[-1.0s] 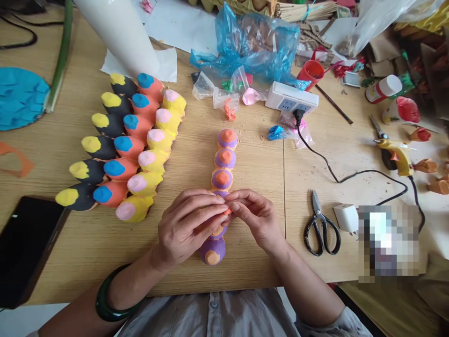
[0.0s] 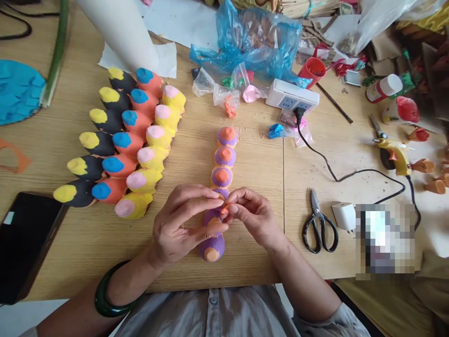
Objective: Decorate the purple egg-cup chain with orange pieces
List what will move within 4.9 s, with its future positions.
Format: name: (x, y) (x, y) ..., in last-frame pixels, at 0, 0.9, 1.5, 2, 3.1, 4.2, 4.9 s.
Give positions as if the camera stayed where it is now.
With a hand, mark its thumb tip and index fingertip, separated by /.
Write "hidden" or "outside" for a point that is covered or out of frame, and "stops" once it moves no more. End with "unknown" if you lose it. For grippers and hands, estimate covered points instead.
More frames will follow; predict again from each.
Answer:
orange clay lump: (224, 213) (223, 215) (233, 200) (237, 196) (243, 192) (238, 194) (236, 194)
left hand: (225, 218)/(222, 205) (219, 212)/(224, 207) (211, 200)/(217, 200) (208, 199)/(218, 192) (208, 201)/(217, 194) (218, 202)/(224, 188) (219, 202)/(224, 194)
right hand: (228, 207)/(227, 205) (225, 212)/(223, 211) (236, 198)/(234, 202) (240, 195)/(235, 197) (245, 187)/(242, 189) (240, 188)/(237, 192) (240, 188)/(237, 192)

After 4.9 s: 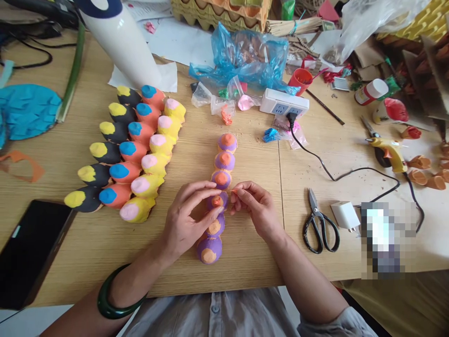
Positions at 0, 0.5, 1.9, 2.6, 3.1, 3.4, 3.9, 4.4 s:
orange clay lump: (234, 195) (234, 195) (243, 187) (242, 190) (237, 192) (239, 188) (237, 198) (238, 197)
left hand: (218, 203)/(222, 195) (215, 204)/(222, 200) (176, 239)/(180, 224) (201, 251)/(192, 226) (230, 251)/(230, 234) (220, 238)/(229, 221) (234, 198)/(239, 196) (236, 198)/(244, 193)
right hand: (236, 188)/(234, 193) (236, 188)/(234, 193) (247, 195)/(240, 181) (246, 193)/(237, 186) (237, 190)/(233, 187) (241, 188)/(237, 186) (241, 191)/(235, 210) (243, 192)/(238, 210)

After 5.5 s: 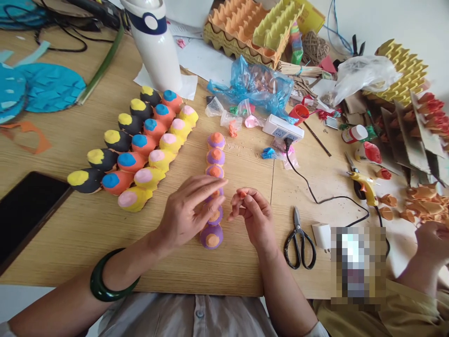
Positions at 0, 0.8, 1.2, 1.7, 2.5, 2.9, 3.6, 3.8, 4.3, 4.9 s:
purple egg-cup chain: (214, 192) (214, 192) (216, 186) (222, 179) (229, 184) (231, 185) (227, 190) (227, 189) (227, 187) (231, 188)
small orange clay piece: (212, 197) (212, 197) (220, 191) (223, 182) (222, 197) (223, 199) (214, 204) (214, 206) (216, 204) (219, 204)
left hand: (221, 196)/(230, 182) (209, 189)/(200, 176) (215, 192)/(204, 171) (227, 188)/(223, 168) (225, 201)/(223, 177) (224, 201)/(226, 174) (213, 190)/(227, 183) (218, 195)/(223, 190) (216, 198)/(227, 187) (223, 208)/(231, 185)
right hand: (245, 196)/(238, 195) (244, 190)/(235, 190) (224, 200)/(220, 190) (235, 185)/(229, 186) (229, 198)/(227, 196) (231, 199)/(229, 198) (225, 204)/(226, 204) (222, 205)/(226, 206) (227, 203)/(225, 199) (228, 206)/(227, 201)

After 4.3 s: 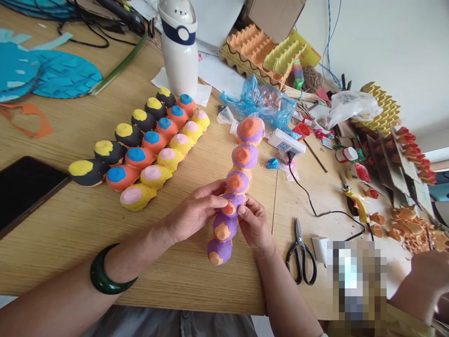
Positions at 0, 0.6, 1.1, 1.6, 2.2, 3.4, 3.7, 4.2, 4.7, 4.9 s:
small orange clay piece: (228, 208) (231, 208) (228, 213) (229, 212) (226, 213) (227, 205) (231, 204) stops
left hand: (232, 201)/(240, 191) (238, 211)/(245, 190) (230, 207)/(240, 195) (234, 206)/(242, 193) (232, 210)/(240, 196) (239, 206)/(239, 179) (242, 209)/(242, 177) (239, 204)/(243, 179) (241, 209)/(243, 178) (239, 203)/(244, 179)
right hand: (239, 207)/(235, 204) (240, 211)/(237, 206) (238, 211)/(235, 208) (241, 212)/(238, 210) (234, 212)/(234, 212) (237, 206)/(237, 209) (241, 204)/(238, 205) (247, 202)/(240, 204) stops

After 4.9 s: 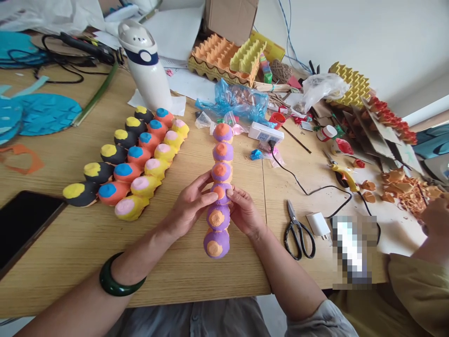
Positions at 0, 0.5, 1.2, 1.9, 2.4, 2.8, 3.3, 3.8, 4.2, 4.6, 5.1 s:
small orange clay piece: (217, 192) (215, 193) (216, 196) (223, 193) (220, 192) (221, 197) (222, 198) (220, 203) (211, 205) (216, 202) (214, 198)
left hand: (221, 191)/(224, 170) (226, 198)/(221, 171) (220, 191)/(221, 176) (223, 200)/(224, 176) (223, 197)/(220, 177) (224, 205)/(222, 175) (218, 197)/(222, 179) (217, 196)/(221, 184) (214, 189)/(218, 185) (213, 186)/(220, 183) (222, 197)/(225, 174)
right hand: (227, 190)/(223, 192) (224, 191)/(221, 194) (223, 193)/(222, 195) (230, 189)/(227, 193) (228, 190)/(225, 192) (229, 194)/(225, 195) (232, 194)/(227, 195) (230, 198)/(224, 197) (223, 201)/(221, 201) (226, 196)/(223, 197) (223, 194)/(226, 200)

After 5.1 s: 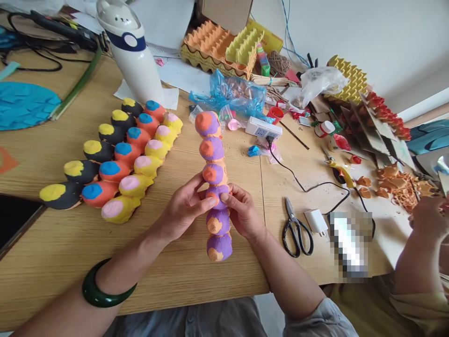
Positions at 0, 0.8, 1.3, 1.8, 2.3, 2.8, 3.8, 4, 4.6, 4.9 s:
right hand: (221, 194)/(223, 199) (221, 193)/(224, 198) (224, 193)/(226, 198) (217, 195)/(225, 202) (219, 195)/(227, 201) (224, 193)/(228, 198) (226, 187)/(226, 196) (227, 187)/(227, 194) (227, 188)/(225, 196) (222, 193)/(226, 200)

